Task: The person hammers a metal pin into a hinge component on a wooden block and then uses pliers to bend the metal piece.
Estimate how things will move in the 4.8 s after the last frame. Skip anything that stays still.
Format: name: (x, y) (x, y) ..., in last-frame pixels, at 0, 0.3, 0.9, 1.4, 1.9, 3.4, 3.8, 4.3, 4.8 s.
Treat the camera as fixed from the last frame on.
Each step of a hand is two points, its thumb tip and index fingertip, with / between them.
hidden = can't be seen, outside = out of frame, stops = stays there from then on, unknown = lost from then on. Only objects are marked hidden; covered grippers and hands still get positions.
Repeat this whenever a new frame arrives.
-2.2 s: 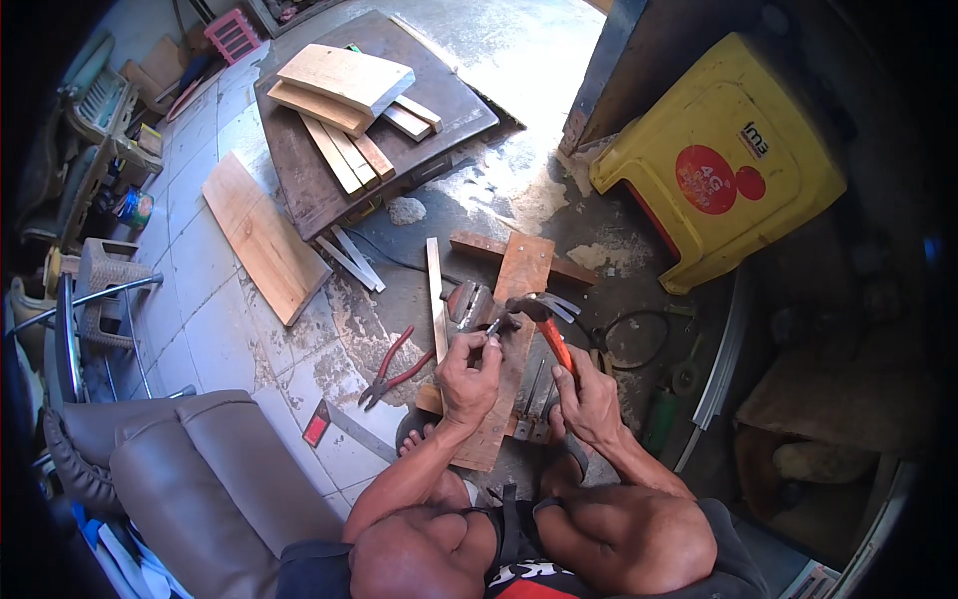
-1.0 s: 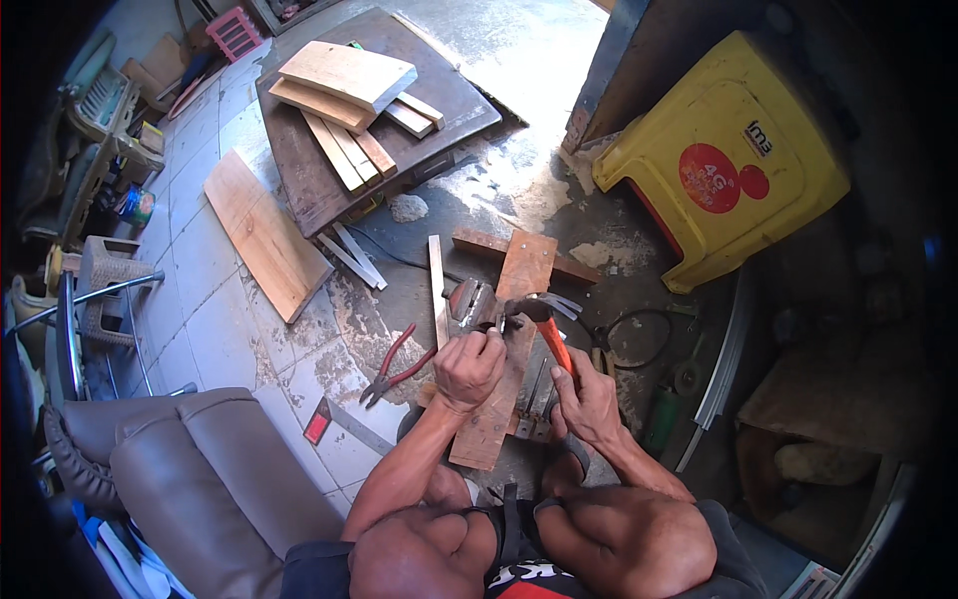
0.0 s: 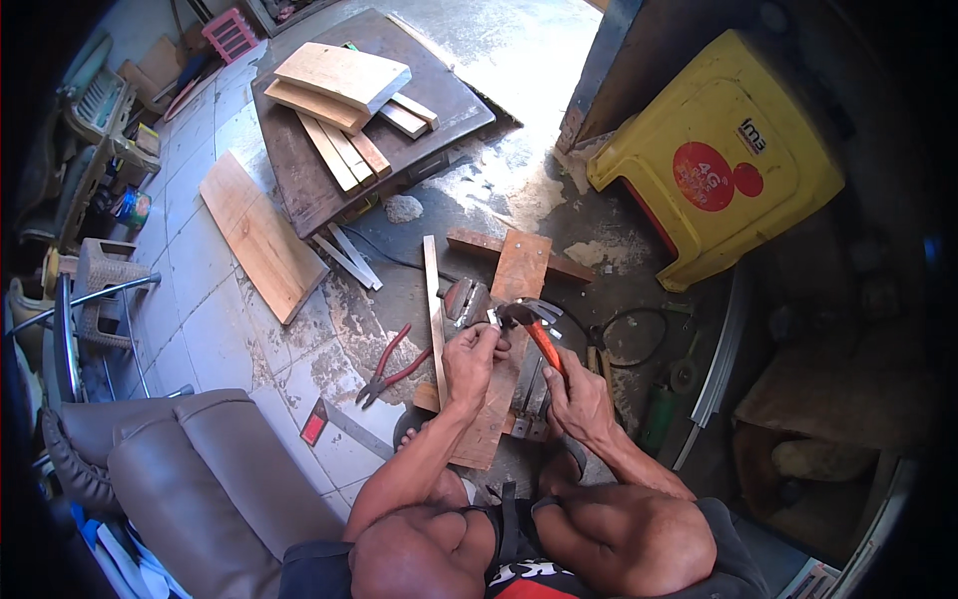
claw hammer with orange handle: (546, 346) (541, 345) (543, 341) (546, 348) (550, 346) (557, 342) (553, 344) (533, 336) (514, 335)
small metal hinge with pin: (493, 317) (495, 321) (497, 321) (494, 315) (497, 315) (492, 322) (472, 317) stops
left hand: (495, 327)/(503, 332) (494, 327)/(503, 333) (495, 327)/(507, 335) (495, 324)/(505, 337) (495, 323)/(506, 334) (492, 327)/(488, 319) (469, 321)/(467, 319) (462, 319)/(462, 327) (463, 319)/(466, 328)
right hand: (553, 373)/(556, 349) (552, 370)/(557, 341) (551, 366)/(555, 341) (556, 378)/(560, 349) (556, 371)/(558, 342) (554, 366)/(559, 335) (554, 373)/(559, 347) (538, 361)/(539, 323) (531, 364)/(526, 328)

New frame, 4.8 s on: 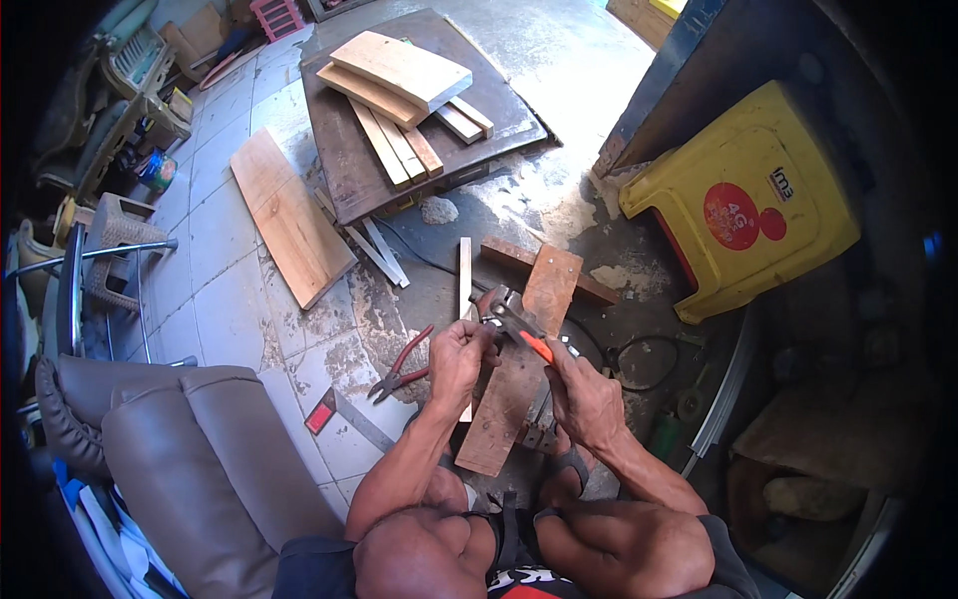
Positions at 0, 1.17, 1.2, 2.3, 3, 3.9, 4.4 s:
claw hammer with orange handle: (539, 346) (542, 342) (542, 342) (560, 343) (564, 348) (578, 353) (636, 376)
small metal hinge with pin: (493, 322) (496, 319) (496, 320) (484, 326) (488, 332) (494, 350) (488, 319)
left hand: (489, 325)/(491, 334) (493, 325)/(491, 333) (492, 326)/(490, 333) (478, 332)/(476, 319) (483, 339)/(478, 324) (487, 352)/(484, 339) (484, 325)/(479, 308)
right hand: (552, 376)/(552, 341) (551, 371)/(552, 336) (551, 371)/(552, 336) (562, 375)/(566, 342) (568, 378)/(570, 349) (581, 381)/(586, 354) (631, 394)/(637, 385)

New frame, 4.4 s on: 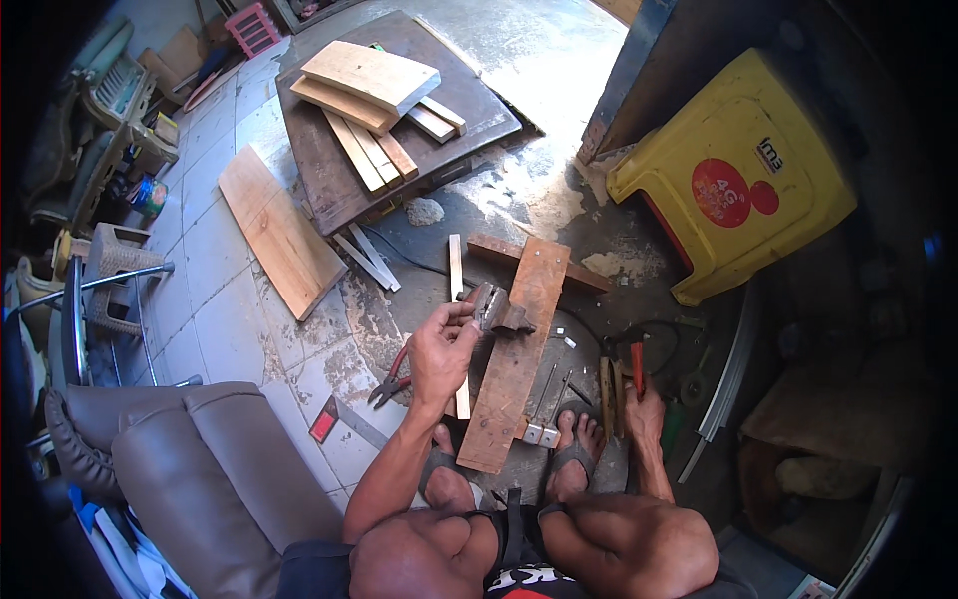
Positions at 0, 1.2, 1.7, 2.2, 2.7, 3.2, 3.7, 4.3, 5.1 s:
claw hammer with orange handle: (638, 364) (647, 386) stops
small metal hinge with pin: (479, 317) (522, 354) (532, 357) (524, 363) (523, 356) (520, 352) (524, 355) (530, 356) (518, 356)
left hand: (475, 324)/(469, 307) (512, 358)/(511, 332) (518, 356)/(517, 341) (513, 359)/(518, 354) (513, 356)/(510, 352) (507, 351)/(507, 346) (520, 361)/(515, 349) (524, 367)/(523, 352) (507, 358)/(509, 348)
right hand: (632, 383)/(639, 373) (535, 354)/(527, 339) (544, 349)/(532, 345) (536, 353)/(524, 350) (536, 359)/(530, 345) (540, 355)/(530, 344) (533, 362)/(531, 352) (541, 362)/(537, 351) (536, 363)/(534, 341)

